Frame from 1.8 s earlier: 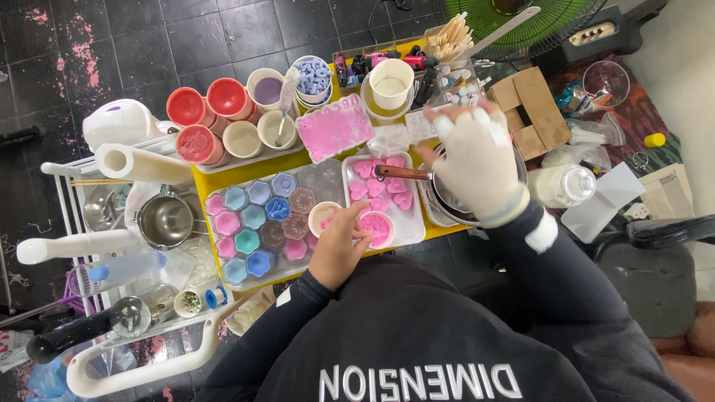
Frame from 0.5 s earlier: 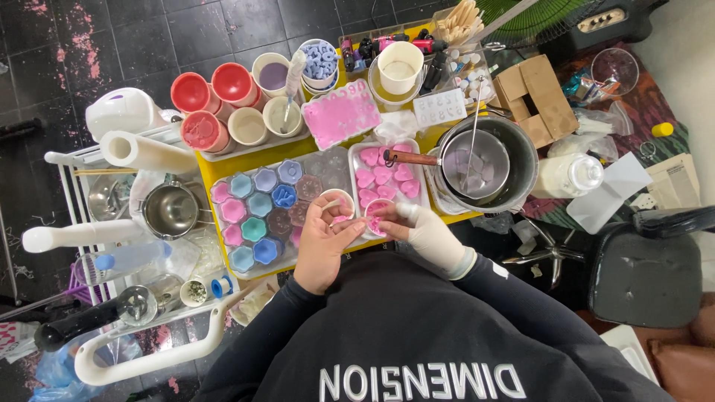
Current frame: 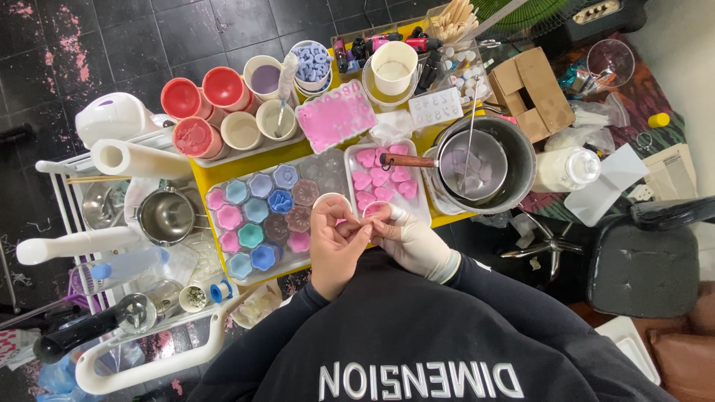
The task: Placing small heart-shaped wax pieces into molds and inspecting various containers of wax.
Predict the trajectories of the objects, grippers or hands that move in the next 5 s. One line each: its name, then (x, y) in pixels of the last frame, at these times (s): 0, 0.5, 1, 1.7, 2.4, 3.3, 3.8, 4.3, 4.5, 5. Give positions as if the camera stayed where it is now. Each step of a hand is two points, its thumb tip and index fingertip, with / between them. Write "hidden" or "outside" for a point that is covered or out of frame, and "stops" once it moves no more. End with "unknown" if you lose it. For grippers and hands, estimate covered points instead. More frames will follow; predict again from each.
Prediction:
white silicone mold filled with pink wax: (335, 116) (335, 116) (335, 116) (325, 111) (312, 121) (346, 228) (357, 233) (353, 232) (352, 239) (354, 210)
left hand: (365, 230)/(342, 200) (344, 216)/(333, 200) (310, 139)/(296, 134) (324, 128)/(304, 110) (303, 134)/(291, 127) (305, 217)/(318, 218) (314, 219)/(328, 219) (313, 220)/(324, 225) (317, 216)/(329, 216) (304, 187)/(338, 186)
right hand: (379, 222)/(373, 221) (387, 218)/(380, 213) (376, 222)/(380, 218) (383, 220)/(384, 217) (386, 217)/(386, 217) (402, 185)/(368, 189) (408, 182)/(373, 185) (398, 206)/(378, 203) (392, 208)/(377, 196) (375, 198)/(360, 201)

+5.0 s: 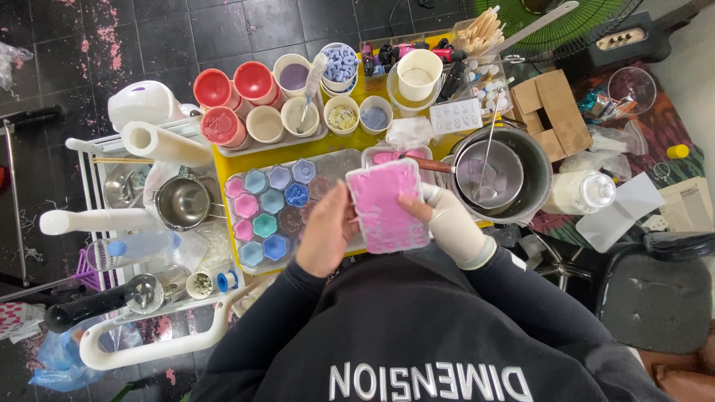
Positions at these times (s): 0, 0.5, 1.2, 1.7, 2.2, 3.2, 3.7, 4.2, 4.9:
white silicone mold filled with pink wax: (388, 205) (383, 227) (387, 226) (387, 229) (380, 224) (377, 224) (375, 226) (378, 220) (355, 186)
left hand: (333, 183)/(365, 184) (362, 205)/(369, 207) (367, 198)/(369, 211) (368, 198)/(372, 210) (357, 194)/(368, 204) (383, 210)/(372, 202) (390, 219)/(374, 207) (368, 203)/(377, 199) (344, 210)/(345, 175)
right hand: (401, 199)/(385, 201) (391, 202)/(378, 200) (398, 194)/(378, 196) (400, 196)/(380, 197) (403, 187)/(386, 201) (405, 189)/(389, 206) (401, 188)/(384, 203) (402, 184)/(386, 198) (389, 214)/(399, 173)

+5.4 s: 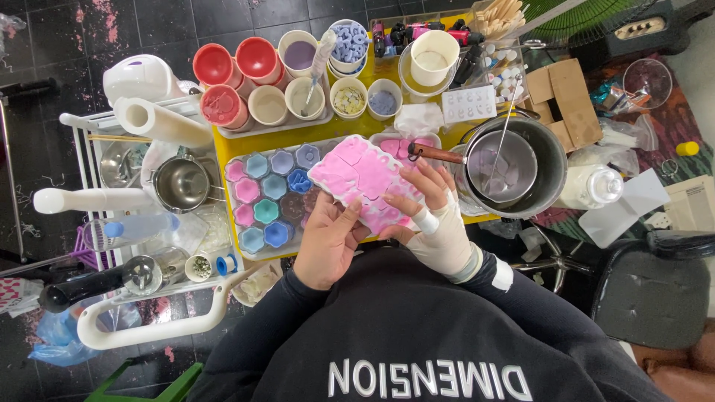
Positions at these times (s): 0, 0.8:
left hand: (355, 202)/(354, 173) (366, 211)/(358, 177)

